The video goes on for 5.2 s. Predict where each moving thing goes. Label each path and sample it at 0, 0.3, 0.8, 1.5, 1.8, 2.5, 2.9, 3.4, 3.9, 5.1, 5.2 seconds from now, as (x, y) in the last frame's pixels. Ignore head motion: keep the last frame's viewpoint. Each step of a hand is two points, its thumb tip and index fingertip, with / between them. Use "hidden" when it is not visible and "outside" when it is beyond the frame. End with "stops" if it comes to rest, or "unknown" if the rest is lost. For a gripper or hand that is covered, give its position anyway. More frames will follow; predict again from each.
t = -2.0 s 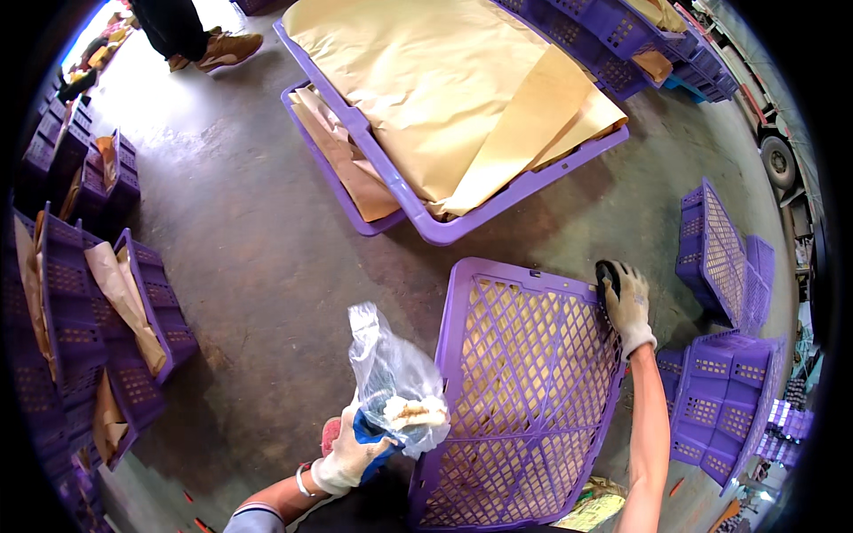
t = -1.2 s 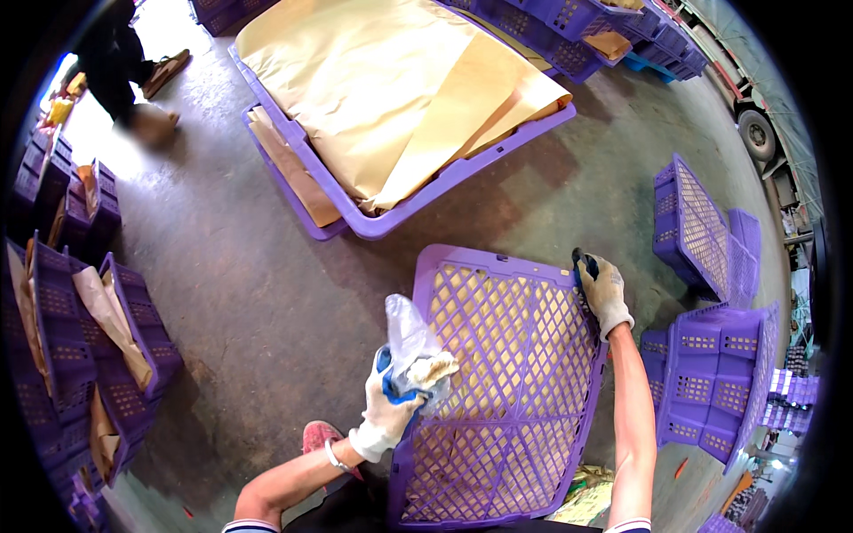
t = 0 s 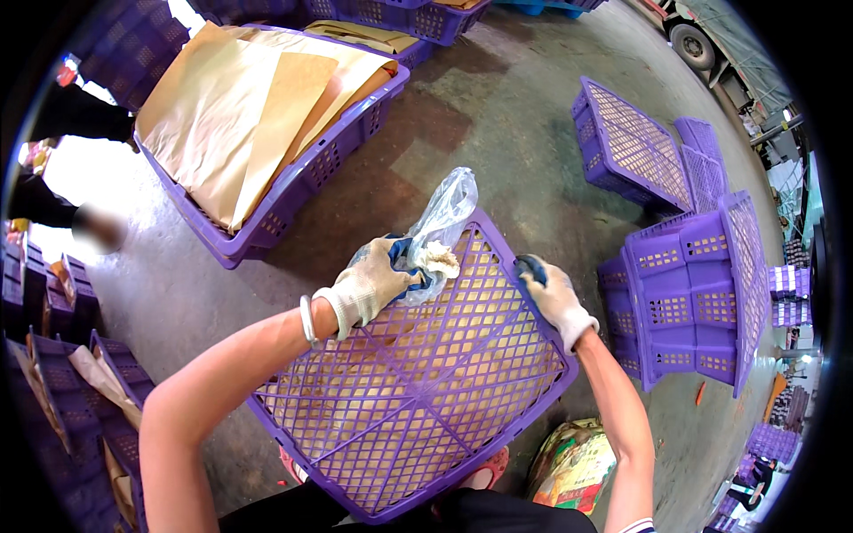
clear plastic bag with bun: (435, 243) (420, 232) (292, 273) (305, 266) (288, 279) (288, 277) (241, 319) (233, 327) (232, 326) (236, 343) (236, 357)
purple crate with lattice lid: (416, 373) (423, 370) (408, 378) (397, 390) (394, 382) (397, 389) (391, 387) (379, 387) (383, 392) (409, 380) (413, 381)
left hand: (420, 278)/(390, 245) (411, 268)/(397, 250) (324, 312)/(298, 287) (330, 305)/(302, 281) (320, 305)/(293, 288) (318, 309)/(291, 291) (277, 337)/(255, 324) (269, 341)/(243, 329) (267, 341)/(247, 329) (262, 360)/(247, 340) (264, 366)/(247, 347)
right hand: (523, 278)/(522, 261) (520, 277)/(515, 267) (432, 286)/(413, 239) (410, 273)/(394, 261) (417, 279)/(397, 260) (389, 258)/(405, 255) (380, 262)/(400, 258) (329, 341)/(318, 330) (331, 346)/(309, 325) (550, 332)/(562, 306) (552, 337)/(563, 312)

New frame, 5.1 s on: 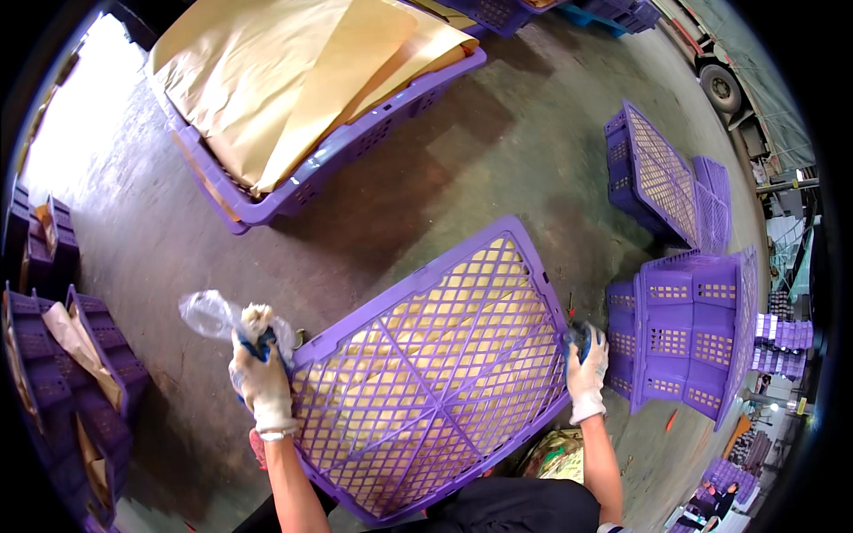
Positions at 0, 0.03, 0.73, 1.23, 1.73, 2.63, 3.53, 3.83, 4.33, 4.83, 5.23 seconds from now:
clear plastic bag with bun: (236, 320) (235, 336) (438, 188) (436, 186) (530, 189) (531, 196) (541, 202) (540, 201) (539, 202) (539, 193) (521, 188)
purple crate with lattice lid: (429, 380) (432, 381) (445, 383) (442, 383) (444, 389) (449, 392) (448, 393) (448, 393) (448, 394) (448, 389) (442, 390)
left hand: (265, 341)/(249, 317) (266, 348)/(250, 325) (463, 232)/(445, 211) (465, 225)/(447, 203) (520, 240)/(519, 211) (520, 243)/(521, 216) (525, 249)/(528, 218) (532, 251)/(529, 217) (533, 249)/(526, 220) (529, 239)/(524, 214) (522, 231)/(512, 213)
right hand: (564, 345)/(580, 322) (564, 350)/(578, 328) (543, 290)/(532, 278) (532, 288)/(535, 282) (531, 291)/(534, 284) (530, 291)/(533, 284) (534, 285)/(533, 278) (531, 284)/(529, 276) (534, 285)/(532, 276) (529, 281)/(526, 280) (525, 268)/(518, 283)

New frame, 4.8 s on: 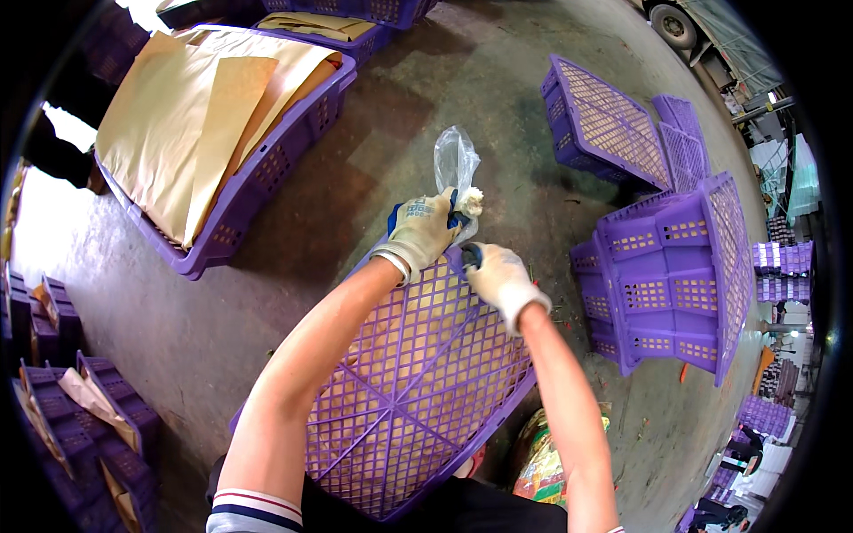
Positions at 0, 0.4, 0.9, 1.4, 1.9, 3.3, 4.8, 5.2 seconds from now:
clear plastic bag with bun: (458, 173) (442, 172) (381, 192) (258, 359) (324, 261) (360, 416) hidden hidden
purple crate with lattice lid: (400, 384) (399, 385) (382, 380) (401, 376) (436, 289) (444, 240) stops
left hand: (458, 221)/(449, 198) (452, 215)/(440, 199) (368, 244)/(363, 214) (268, 399)/(260, 371) (318, 301)/(306, 276) (327, 470)/(354, 412) unknown
right hand: (468, 264)/(469, 263) (467, 250)/(467, 266) (510, 334)/(535, 308) (480, 435)/(495, 420) (550, 300)/(540, 295) (385, 376)/(371, 366) (336, 389)/(330, 389) (282, 524)/(241, 436)

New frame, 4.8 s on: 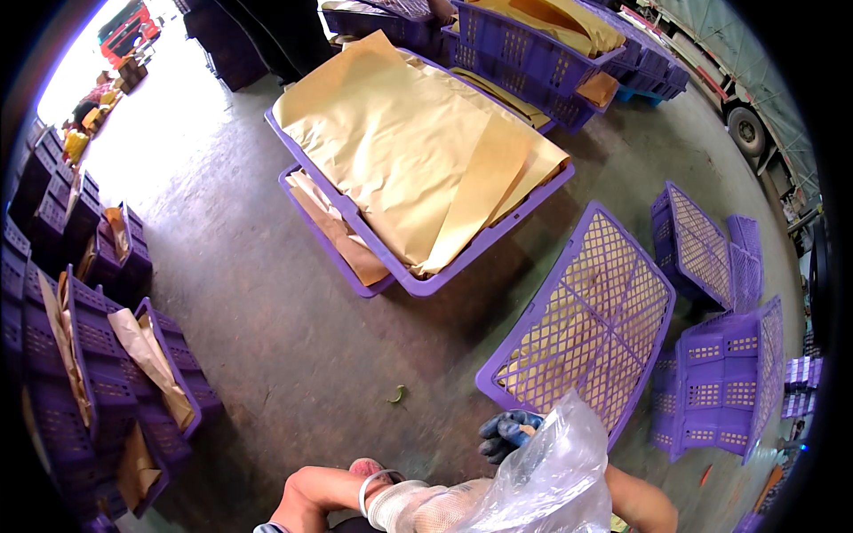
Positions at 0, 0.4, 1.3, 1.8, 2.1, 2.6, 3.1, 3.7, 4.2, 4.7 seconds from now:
clear plastic bag with bun: hidden hidden hidden hidden hidden hidden (486, 481) (494, 461) (467, 407) (417, 434)
right hand: (510, 428)/(493, 429) (578, 507)/(534, 449) (575, 508)/(535, 467) (574, 478)/(524, 470) (554, 494)/(523, 460) (543, 508)/(516, 465) outside/(531, 486) (543, 487)/(521, 454) (493, 417)/(496, 394) (448, 456)/(440, 406)

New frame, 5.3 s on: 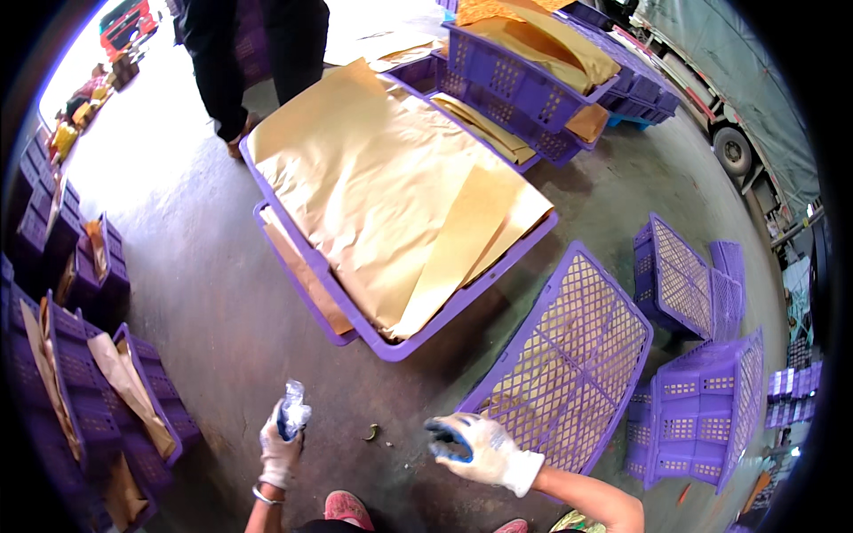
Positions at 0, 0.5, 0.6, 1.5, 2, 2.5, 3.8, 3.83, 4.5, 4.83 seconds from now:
clear plastic bag with bun: (293, 408) (276, 385) stops
left hand: (307, 431)/(293, 405) (242, 400)/(216, 356) (254, 366)/(230, 318) (473, 407)/(466, 367) (489, 378)/(481, 347) (521, 416)/(496, 373) outside outside (593, 491)/(572, 486) (708, 369)/(690, 369)
right hand: (439, 456)/(438, 423) (509, 427)/(507, 411) (515, 420)/(515, 405) (601, 453)/(619, 451) (577, 470)/(578, 467) (570, 474)/(562, 478) (737, 480)/(741, 487) (738, 482)/(740, 490) (749, 443)/(749, 449) (739, 454)/(735, 460)

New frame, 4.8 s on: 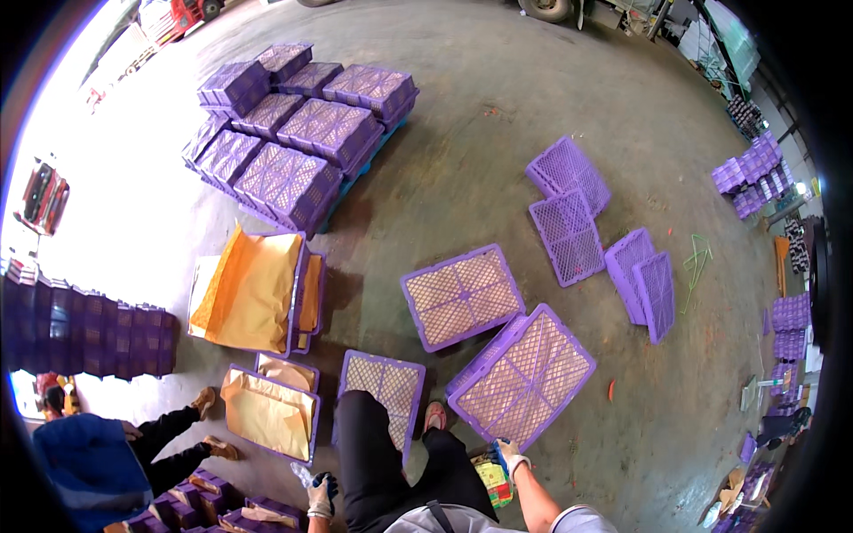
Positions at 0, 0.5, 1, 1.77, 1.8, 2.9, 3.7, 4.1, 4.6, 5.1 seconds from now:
purple lattice lid: (568, 237) (568, 237) (568, 237) (568, 237) (562, 229) (500, 167) (304, 169) (272, 241) (290, 300) (291, 310)
brown paper liner sheet: (251, 289) (251, 289) (251, 289) (251, 289) (251, 289) (251, 289) (248, 290) (269, 299) (260, 305) (260, 305)
left hand: (326, 477)/(328, 474) (311, 412)/(314, 414) (288, 312)/(291, 314) (362, 244)/(360, 250) (372, 238)/(369, 244) (406, 184)/(397, 189) (219, 300)/(205, 293) (265, 317)/(260, 314) (318, 336)/(307, 339) (273, 370)/(266, 382)
right hand: (494, 440)/(491, 444) (494, 404)/(488, 405) (477, 340)/(480, 346) (525, 216)/(532, 211) (527, 213)/(532, 208) (528, 130)/(529, 124) (326, 92)/(323, 103) (270, 148)/(269, 157) (261, 233)/(264, 229) (263, 240)/(266, 233)

